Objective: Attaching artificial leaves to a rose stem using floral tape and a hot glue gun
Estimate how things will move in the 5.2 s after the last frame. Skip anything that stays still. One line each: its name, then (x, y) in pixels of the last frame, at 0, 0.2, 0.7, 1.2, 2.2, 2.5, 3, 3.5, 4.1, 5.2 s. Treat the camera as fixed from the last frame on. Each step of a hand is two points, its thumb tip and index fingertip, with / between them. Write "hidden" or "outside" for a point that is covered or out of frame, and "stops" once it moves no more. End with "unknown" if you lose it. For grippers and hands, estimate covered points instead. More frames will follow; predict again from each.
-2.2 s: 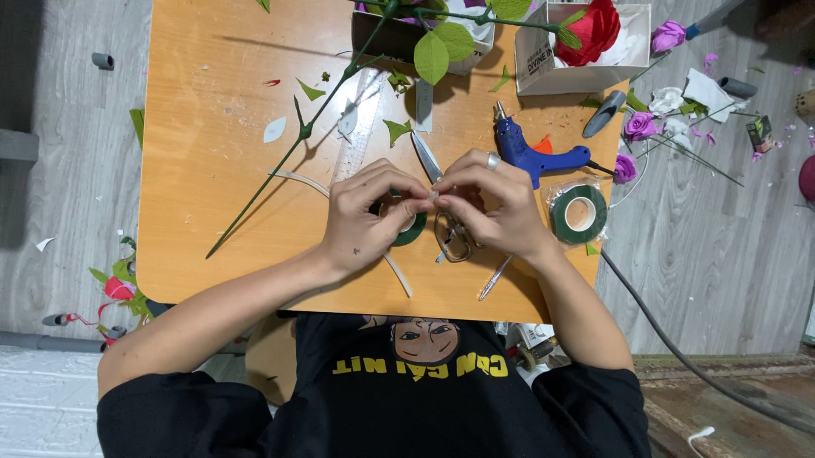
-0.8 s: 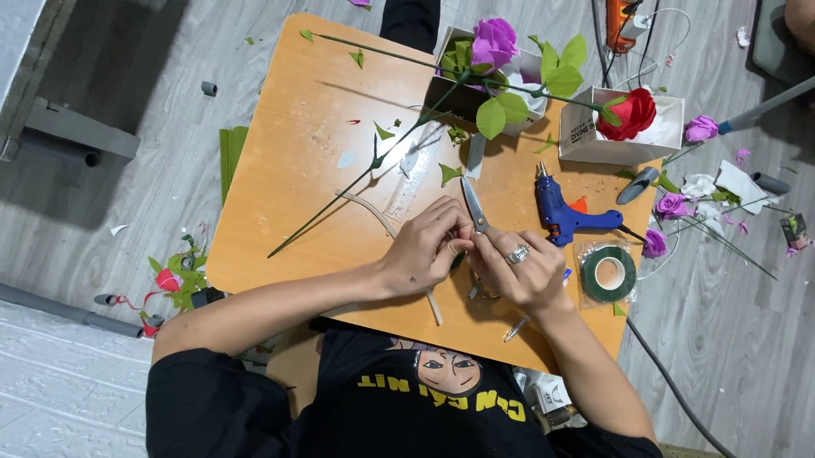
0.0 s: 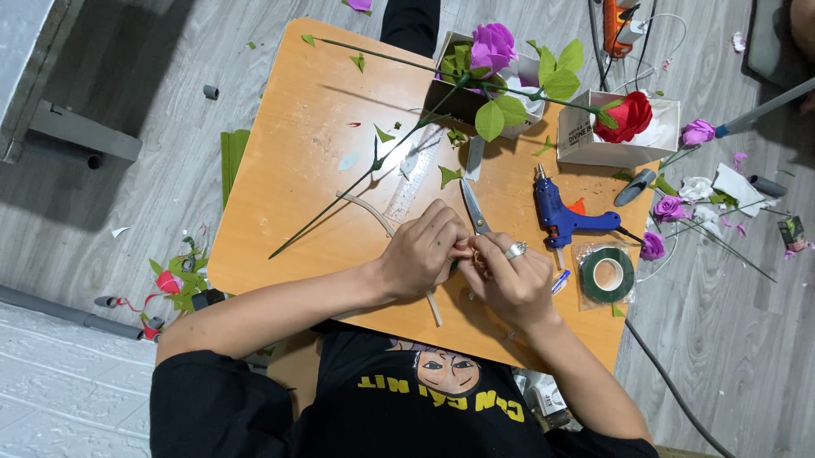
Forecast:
blue hot glue gun: (562, 216) (562, 216) (562, 216) (562, 216) (562, 206) (573, 192) (599, 184) (565, 199) (555, 204) (552, 207)
left hand: (474, 243)/(456, 245) (473, 250)/(456, 251) (471, 229)/(466, 232) (470, 216)/(474, 212) (465, 216)/(478, 217) (463, 223)/(477, 224) (471, 245)/(481, 246) (363, 171)/(353, 158) (378, 169)/(379, 158) (386, 156)/(384, 144)
right hand: (470, 246)/(474, 243) (469, 250)/(471, 250) (486, 223)/(485, 218) (471, 231)/(477, 230) (590, 230)/(575, 199) (589, 229)/(572, 192) (601, 207)/(578, 187) (561, 223)/(559, 195) (544, 215)/(550, 197) (572, 236)/(565, 202)

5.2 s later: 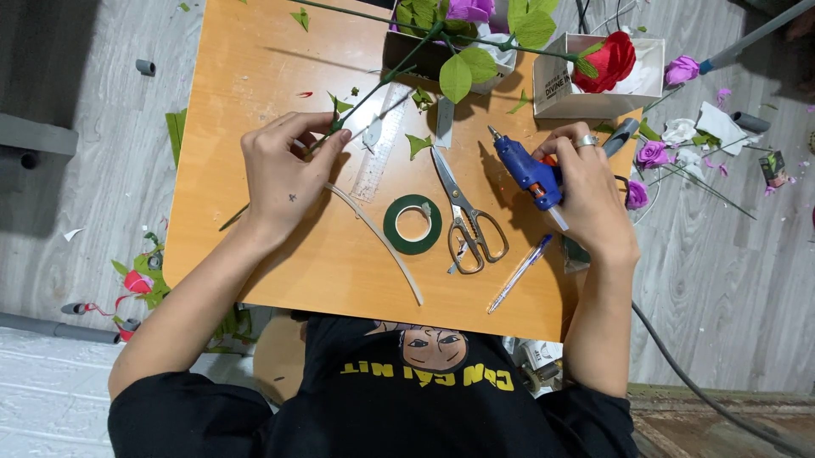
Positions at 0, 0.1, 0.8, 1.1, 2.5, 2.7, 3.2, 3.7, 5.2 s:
green floral tape roll: (411, 224) (411, 224) (411, 224) (411, 224) (432, 215) (429, 213) (423, 198) (428, 187) (447, 202)
left hand: (341, 131)/(336, 118) (334, 128)/(335, 118) (339, 127)/(333, 114) (344, 125)/(327, 108) (445, 239)/(468, 175) (440, 236)/(457, 177) (441, 224)/(445, 157) (446, 219)/(432, 153) (439, 206)/(440, 181)
right hand: (551, 200)/(542, 164) (547, 198)/(543, 162) (555, 196)/(544, 160) (555, 194)/(540, 158) (457, 194)/(457, 188) (463, 189)/(465, 188) (473, 181)/(467, 171) (452, 225)/(438, 206) (460, 208)/(465, 197)

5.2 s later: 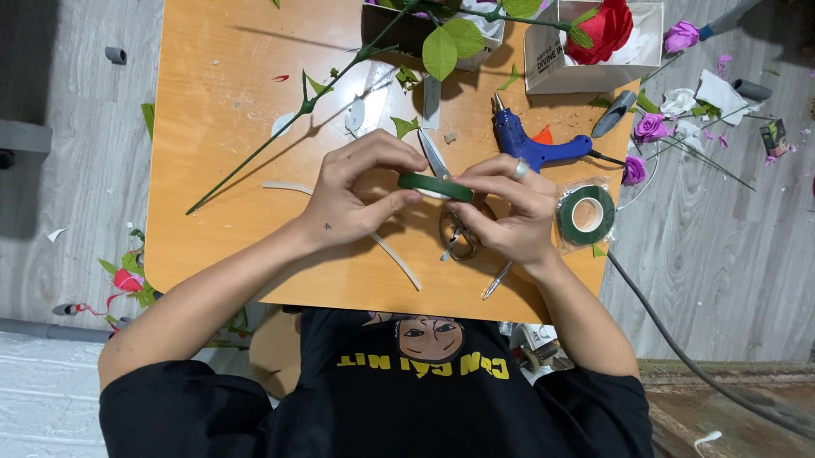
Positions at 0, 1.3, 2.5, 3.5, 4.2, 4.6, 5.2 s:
green floral tape roll: (436, 187) (443, 169) (440, 172) (446, 170) (450, 180) (459, 204) (462, 197)
left hand: (425, 193)/(425, 166) (422, 186)/(415, 190) (409, 200)/(417, 209) (424, 196)/(416, 175) (416, 177)/(411, 181) (398, 167)/(397, 171) (364, 147)/(358, 131)
right hand: (448, 194)/(453, 182) (446, 187)/(443, 184) (444, 194)/(439, 188) (448, 188)/(444, 185) (441, 192)/(445, 187) (443, 195)/(447, 188) (451, 190)/(453, 164)

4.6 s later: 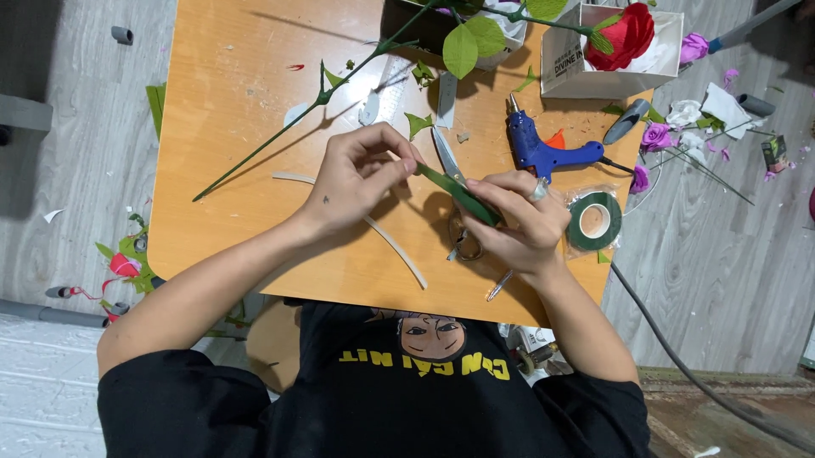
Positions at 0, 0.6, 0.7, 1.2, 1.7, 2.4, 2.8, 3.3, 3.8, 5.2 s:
green floral tape roll: (475, 204) (479, 197) (478, 190) (454, 185) (438, 179) (449, 187) (474, 184) (486, 176) (540, 167) (537, 180)
left hand: (416, 163)/(415, 168) (384, 142)/(380, 125) (378, 140)/(385, 131) (432, 208)/(424, 162) (421, 189)/(423, 179) (434, 188)/(435, 175) (436, 185)/(438, 173) (431, 195)/(436, 176) (418, 194)/(429, 172) (498, 226)/(513, 156)
right hand: (458, 195)/(465, 187) (468, 189)/(473, 164) (468, 186)/(468, 161) (467, 186)/(455, 163) (450, 193)/(465, 156) (456, 200)/(479, 146) (478, 178)/(476, 176) (494, 161)/(496, 161) (562, 144)/(561, 143) (560, 153)/(548, 165)

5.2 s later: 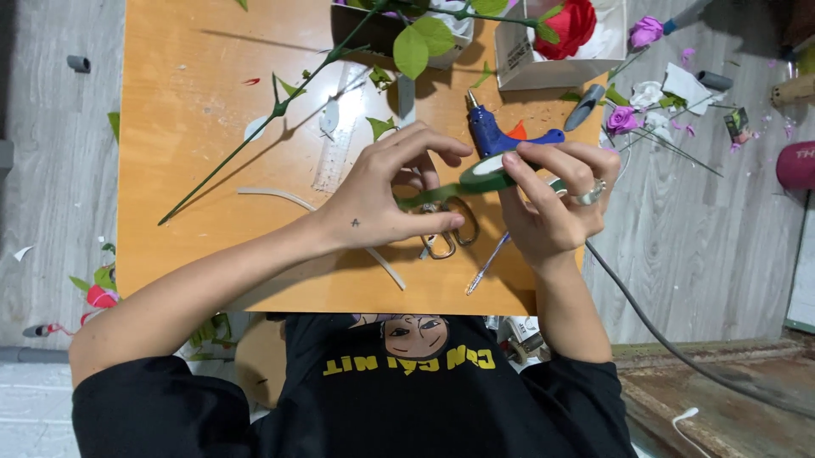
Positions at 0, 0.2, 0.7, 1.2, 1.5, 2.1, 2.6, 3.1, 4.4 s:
green floral tape roll: (494, 173) (496, 168) (475, 167) (392, 116) (384, 92) (391, 97) (408, 173) (383, 185) (383, 185)
metal scissors: (437, 219) (437, 219) (437, 219) (425, 184) (432, 191) (431, 197) (451, 237) (477, 192) (386, 216)
left hand: (460, 221)/(467, 151) (478, 203)/(490, 147) (453, 172)/(456, 162) (375, 124)/(366, 120) (382, 113)/(375, 111) (368, 104)/(358, 118) (395, 165)/(383, 160) (364, 160)/(360, 152) (362, 149)/(338, 131)
right hand: (511, 144)/(500, 157) (517, 143)/(499, 149) (496, 152)/(504, 137) (445, 241)/(457, 222) (457, 241)/(476, 223) (456, 230)/(473, 226) (489, 265)/(501, 260) (490, 235)/(499, 231) (426, 219)/(376, 273)

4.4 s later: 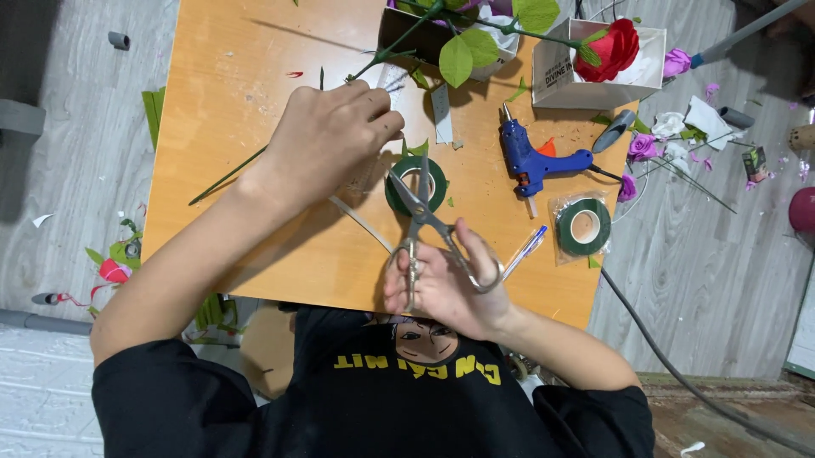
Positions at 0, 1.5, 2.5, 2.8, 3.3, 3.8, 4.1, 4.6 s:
metal scissors: (422, 216) (419, 185) (411, 184) (415, 182) (426, 176) (418, 177) (454, 176) (483, 182)
cut strip of green floral tape: hidden hidden hidden hidden hidden hidden (388, 137) (381, 176)
left hand: (396, 149)/(377, 129) (400, 152)/(382, 163) (398, 138)/(379, 152) (398, 143)/(378, 158) (399, 147)/(377, 158) (382, 151)/(389, 141) (374, 128)/(392, 116) (392, 170)/(399, 168)
right hand: (458, 224)/(404, 272) (453, 197)/(398, 224) (459, 186)/(388, 217) (459, 190)/(393, 217) (465, 189)/(410, 217) (451, 188)/(403, 219) (432, 210)/(427, 222) (496, 212)/(510, 216)

